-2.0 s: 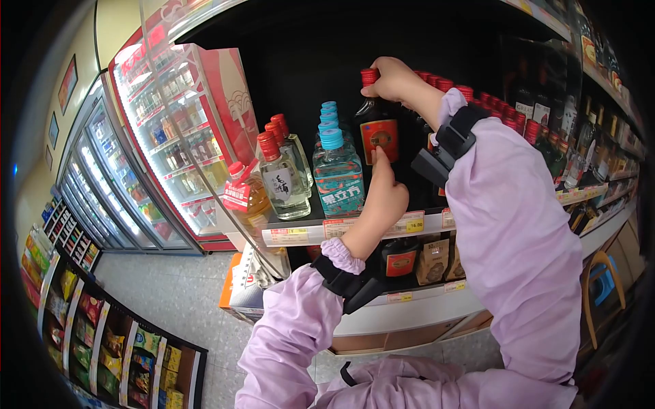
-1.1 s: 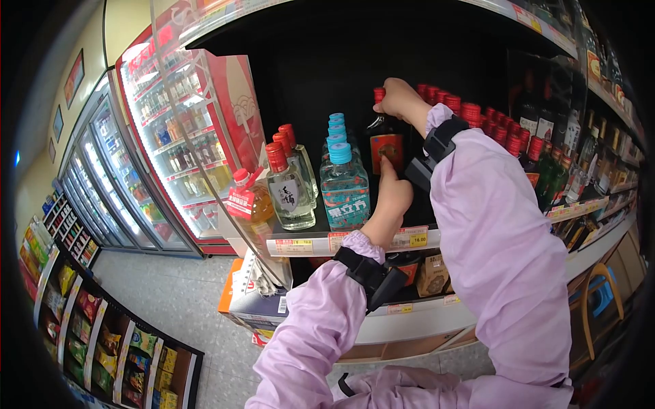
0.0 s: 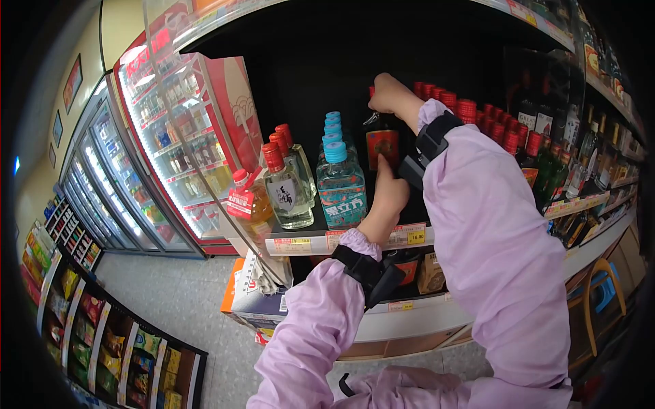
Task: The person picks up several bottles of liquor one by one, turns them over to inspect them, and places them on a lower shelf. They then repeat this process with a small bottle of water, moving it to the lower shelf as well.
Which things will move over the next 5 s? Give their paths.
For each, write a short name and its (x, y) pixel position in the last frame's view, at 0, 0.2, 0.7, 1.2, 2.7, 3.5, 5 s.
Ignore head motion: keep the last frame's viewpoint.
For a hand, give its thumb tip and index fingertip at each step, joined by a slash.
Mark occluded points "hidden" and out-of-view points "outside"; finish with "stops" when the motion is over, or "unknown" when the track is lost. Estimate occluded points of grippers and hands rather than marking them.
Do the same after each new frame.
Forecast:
dark liquor bottle with red cap and orange label: hidden hidden hidden hidden hidden (337, 285) (415, 167)
left hand: (402, 183)/(379, 155) (403, 184)/(381, 156) (401, 199)/(397, 163) (372, 289)/(378, 279) (319, 290)/(319, 275) (341, 297)/(333, 277) (403, 214)/(368, 170)
right hand: (371, 106)/(378, 91) (377, 100)/(377, 90) (375, 105)/(375, 85) (386, 262)/(378, 241) (316, 253)/(321, 251) (330, 285)/(338, 266) (411, 106)/(406, 84)

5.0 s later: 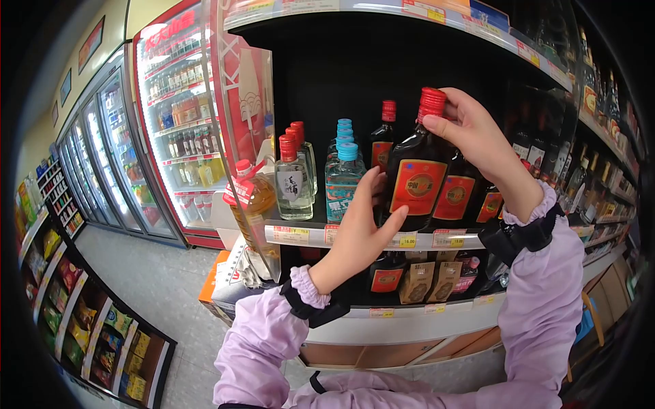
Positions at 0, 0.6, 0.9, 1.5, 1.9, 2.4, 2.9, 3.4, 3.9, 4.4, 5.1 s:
dark liquor bottle with red cap and orange label: (419, 172) (401, 164) (394, 165) (390, 159) (391, 156) (392, 153) (389, 153) stops
left hand: (404, 211)/(377, 170) (388, 228)/(397, 188) (391, 223)/(394, 184) (394, 214)/(391, 176) (399, 210)/(391, 174) (402, 207)/(387, 171) (401, 209)/(391, 171) (367, 255)/(376, 247) (324, 286)/(331, 276) (318, 286)/(323, 276) (321, 291)/(327, 279)
right hand: (424, 119)/(422, 101) (396, 121)/(405, 109) (389, 125)/(400, 113) (384, 123)/(395, 115) (387, 122)/(400, 114) (387, 119)/(400, 104) (388, 112)/(406, 87) (391, 187)/(394, 154) (335, 276)/(334, 262) (322, 242)/(325, 235) (335, 246)/(339, 239)

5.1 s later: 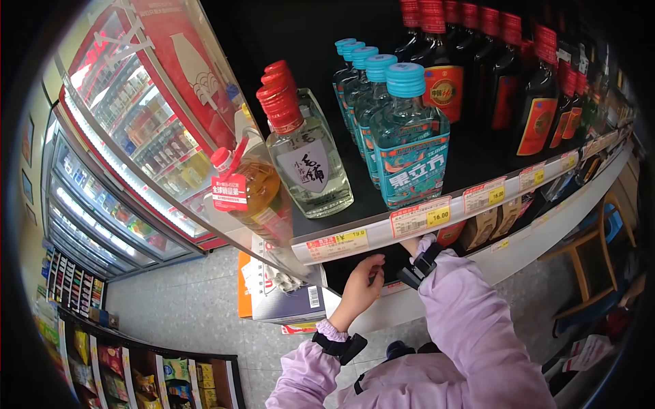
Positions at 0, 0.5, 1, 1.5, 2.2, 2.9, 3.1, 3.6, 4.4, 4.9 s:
dark liquor bottle with red cap and orange label: hidden hidden (391, 254) (400, 264) (446, 283) (539, 118) (513, 102) (492, 90) (468, 95) (460, 92)
left hand: (381, 275)/(382, 258) (386, 256)/(370, 234) (393, 262)/(386, 241) (402, 268)/(392, 246) (456, 302)/(441, 272) (563, 164)/(538, 124) (541, 137)/(502, 84) (508, 192)/(503, 111) (509, 182)/(499, 116) (504, 178)/(489, 113)
right hand: (380, 215)/(380, 203) (388, 229)/(386, 217) (393, 257)/(399, 238) (407, 268)/(407, 244) (488, 311)/(491, 256) (603, 83)/(573, 15) (555, 46)/(534, 5) (499, 30)/(493, 8) (453, 40)/(452, 14) (443, 40)/(443, 17)

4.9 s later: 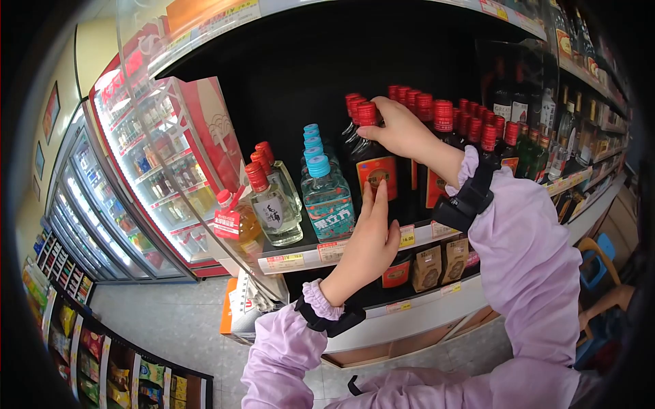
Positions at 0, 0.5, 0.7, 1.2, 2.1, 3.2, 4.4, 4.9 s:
dark liquor bottle with red cap and orange label: hidden hidden hidden hidden hidden hidden (351, 304) (384, 244)
left hand: (395, 224)/(381, 180) (385, 229)/(380, 188) (382, 230)/(379, 190) (364, 246)/(366, 230) (316, 296)/(318, 284) (322, 299)/(308, 282) (349, 326)/(340, 302) (383, 273)/(375, 246)
right hand: (359, 131)/(368, 110) (359, 133)/(374, 105) (360, 134)/(375, 102) (363, 148)/(368, 105) (323, 264)/(325, 256) (324, 272)/(325, 264) (347, 315)/(351, 277) (375, 214)/(375, 170)

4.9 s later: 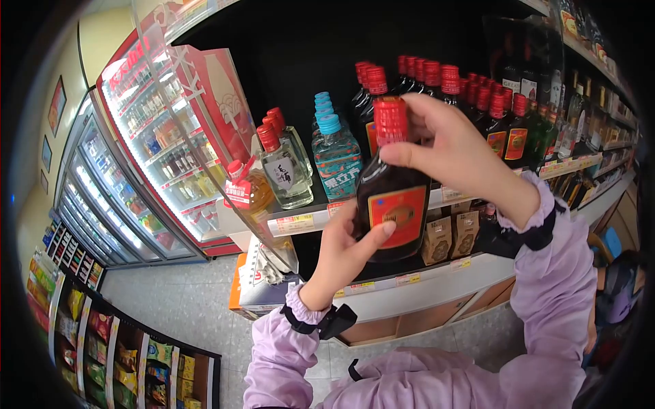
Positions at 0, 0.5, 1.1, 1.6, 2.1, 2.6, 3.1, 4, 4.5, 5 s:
dark liquor bottle with red cap and orange label: (394, 196) (396, 129) (395, 137) (392, 143) (392, 141) (392, 141) (395, 147) stops
clear bottle with blue cap and teal label: (338, 162) (338, 162) (338, 162) (338, 162) (338, 162) (338, 162) (338, 162) (337, 165) (339, 164) (319, 155)
left hand: (393, 225)/(385, 199) (379, 197)/(354, 150) (384, 208)/(376, 156) (392, 210)/(377, 161) (394, 209)/(378, 162) (403, 210)/(381, 166) (355, 200)/(351, 171) (336, 178)/(315, 155) (338, 179)/(320, 158) (319, 168)/(302, 142)
right hand: (384, 159)/(384, 120) (384, 80)/(385, 60) (381, 95)/(392, 84) (380, 102)/(390, 85) (377, 104)/(391, 76) (379, 111)/(398, 78) (384, 133)/(392, 92) (330, 138)/(328, 121) (327, 143)/(323, 118) (309, 142)/(298, 105)

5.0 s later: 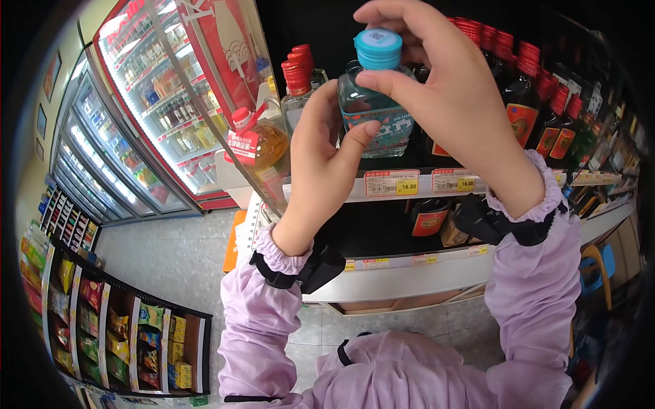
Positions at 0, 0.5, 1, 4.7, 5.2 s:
clear bottle with blue cap and teal label: (376, 107) (356, 166) (360, 245) hidden hidden
left hand: (373, 125)/(349, 86) (353, 205)/(320, 139) (353, 266)/(343, 233) (344, 221)/(344, 214) (343, 219)/(343, 211)
right hand: (373, 86)/(366, 30) (348, 154)/(338, 62) (370, 277)/(370, 213) unknown

